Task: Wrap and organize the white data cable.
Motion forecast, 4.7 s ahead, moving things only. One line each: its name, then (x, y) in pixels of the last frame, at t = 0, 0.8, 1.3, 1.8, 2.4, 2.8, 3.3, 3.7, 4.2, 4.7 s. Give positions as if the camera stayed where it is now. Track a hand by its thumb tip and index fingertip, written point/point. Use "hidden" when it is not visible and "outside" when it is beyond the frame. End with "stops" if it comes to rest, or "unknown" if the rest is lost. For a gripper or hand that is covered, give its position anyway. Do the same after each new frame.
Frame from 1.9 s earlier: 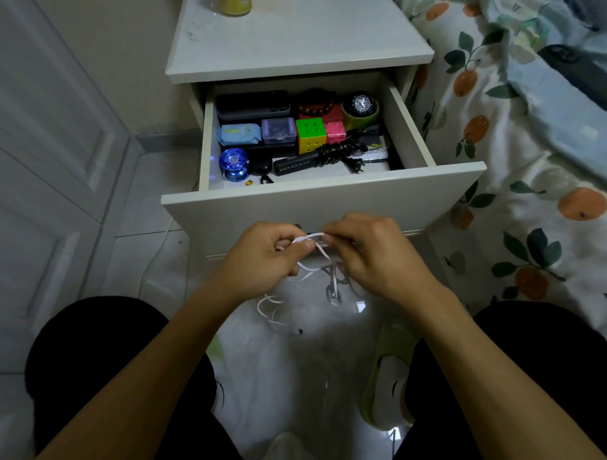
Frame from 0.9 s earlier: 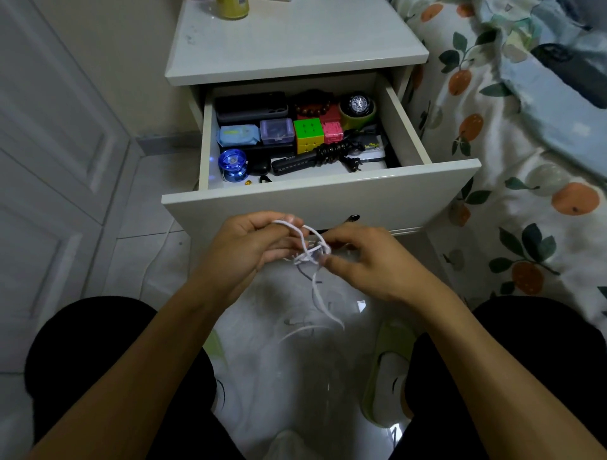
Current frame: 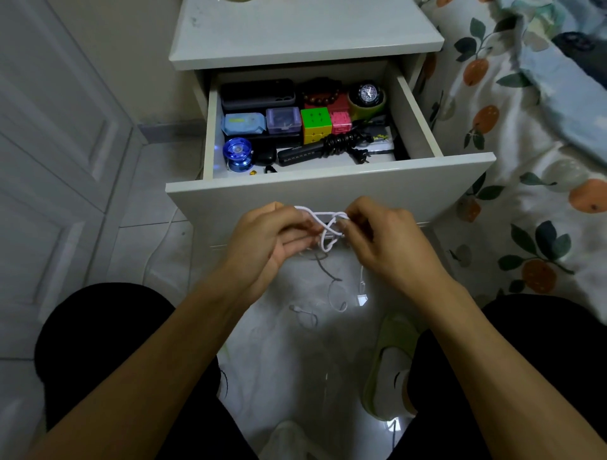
white data cable: (328, 230) (358, 215) (329, 236) (337, 244) (328, 236) (323, 242) (324, 234) stops
left hand: (308, 213)/(308, 221) (283, 255)/(300, 252) (316, 229)/(324, 228) (329, 225)/(327, 225) (310, 225)/(314, 227) (312, 234)/(326, 226) (304, 230)/(317, 224) (294, 195)/(299, 208) (289, 212)/(296, 218) (259, 227)/(264, 229)
right hand: (338, 220)/(346, 222) (361, 207)/(361, 212) (328, 234)/(330, 232) (338, 229)/(344, 245) (337, 227)/(337, 233) (332, 237)/(333, 243) (343, 225)/(345, 236) (349, 221)/(349, 231) (347, 225)/(349, 233) (354, 223)/(357, 230)

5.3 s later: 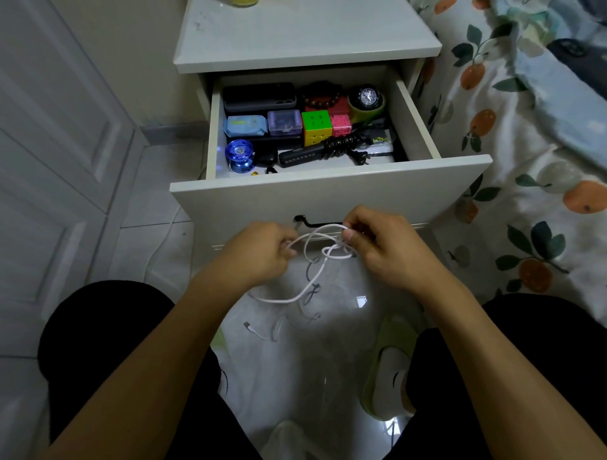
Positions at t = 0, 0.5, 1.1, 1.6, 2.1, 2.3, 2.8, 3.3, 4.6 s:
white data cable: (328, 251) (349, 250) (327, 232) (329, 213) (332, 226) (338, 241) (338, 237) (328, 235) (316, 245)
left hand: (293, 249)/(303, 251) (268, 250)/(271, 255) (310, 218)/(319, 227) (297, 212)/(304, 231) (313, 212)/(323, 208) (333, 235)/(337, 226) (330, 240)/(333, 231) (322, 238)/(324, 240) (299, 227)/(303, 235)
right hand: (342, 233)/(342, 237) (360, 225)/(361, 235) (334, 237)/(336, 218) (363, 211)/(350, 224) (355, 219)/(343, 227) (346, 226)/(333, 235) (355, 220)/(341, 234) (343, 243)/(336, 229) (348, 245)/(344, 239)

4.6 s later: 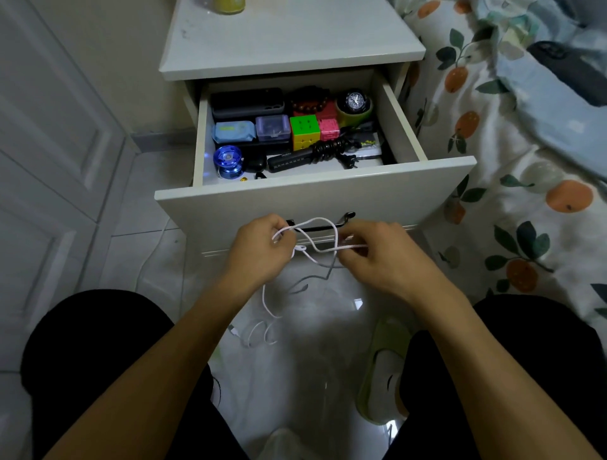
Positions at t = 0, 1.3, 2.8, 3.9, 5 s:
white data cable: (305, 248) (307, 245) (301, 242) (293, 247) (312, 260)
left hand: (288, 231)/(292, 239) (306, 235)/(314, 245) (294, 217)/(302, 223) (271, 225)/(274, 241) (285, 216)/(297, 227)
right hand: (337, 248)/(333, 243) (339, 246)/(334, 244) (382, 197)/(383, 223) (361, 202)/(352, 216) (322, 277)/(333, 260)

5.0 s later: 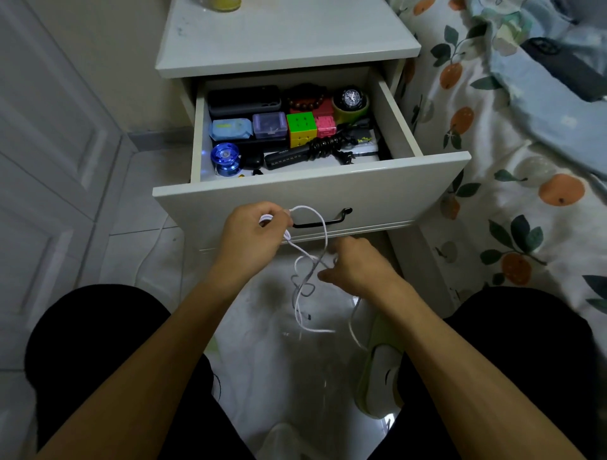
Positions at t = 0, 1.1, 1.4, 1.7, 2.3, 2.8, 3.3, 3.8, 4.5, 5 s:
white data cable: (309, 256) (305, 290) (297, 292) (310, 282) (294, 282) (299, 275) (260, 248) (289, 202) (269, 174) (262, 175)
left hand: (282, 212)/(294, 223) (271, 223)/(271, 237) (274, 228)/(273, 241) (271, 219)/(274, 234) (257, 258)/(253, 259) (281, 235)/(284, 248) (260, 224)/(258, 233) (279, 205)/(284, 187) (258, 173)/(264, 170) (256, 174)/(254, 176)
right hand: (319, 273)/(331, 256) (347, 311)/(360, 302) (322, 283)/(334, 268) (322, 284)/(325, 282) (340, 199)/(362, 239) (331, 252)/(334, 251) (331, 211)/(324, 229) (308, 171)/(302, 182) (299, 156)/(296, 162) (273, 184)/(280, 177)

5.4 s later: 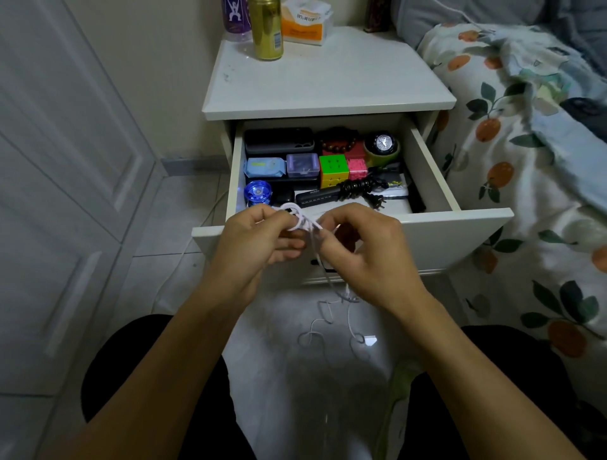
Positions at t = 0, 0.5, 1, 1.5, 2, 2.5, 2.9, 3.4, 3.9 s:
white data cable: (306, 224) (316, 234) (313, 229) (323, 240) (340, 260) (334, 294) (340, 290) (353, 264) (331, 257)
left hand: (296, 219)/(297, 222) (299, 224)/(296, 232) (283, 214)/(274, 228) (296, 214)/(289, 229) (327, 231)/(330, 244) (342, 232)/(332, 243) (352, 230)/(337, 241) (339, 223)/(331, 246) (318, 220)/(328, 239)
right hand: (319, 232)/(323, 235) (330, 221)/(354, 250) (393, 199)/(410, 243) (455, 196)/(467, 231) (420, 218)/(410, 238) (362, 259)/(359, 274) (355, 262)/(356, 263) (362, 258)/(364, 253) (401, 237)/(412, 261)

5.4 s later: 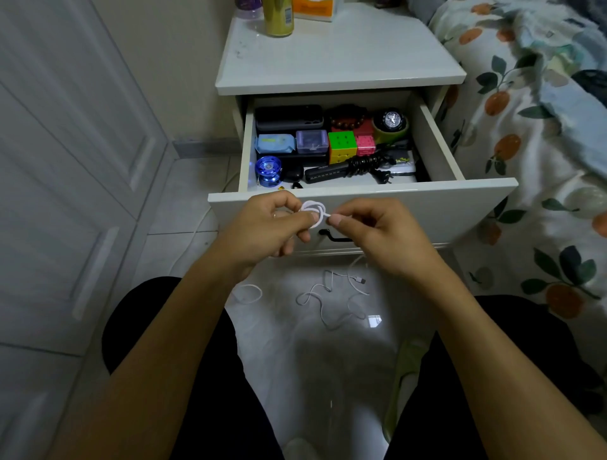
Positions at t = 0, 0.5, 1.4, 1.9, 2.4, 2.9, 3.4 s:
white data cable: (316, 214) (336, 194) (330, 207) (317, 206) (329, 215) (341, 215) (342, 215)
left hand: (316, 214)/(310, 218) (309, 212)/(317, 205) (318, 205)/(323, 207) (301, 195)/(306, 204) (315, 200)/(318, 210) (331, 205)/(329, 213) (331, 205)/(331, 213)
right hand: (330, 218)/(327, 226) (346, 201)/(343, 180) (332, 205)/(333, 191) (334, 197)/(336, 208) (350, 188)/(355, 216) (377, 200)/(369, 210) (372, 214)/(369, 197)

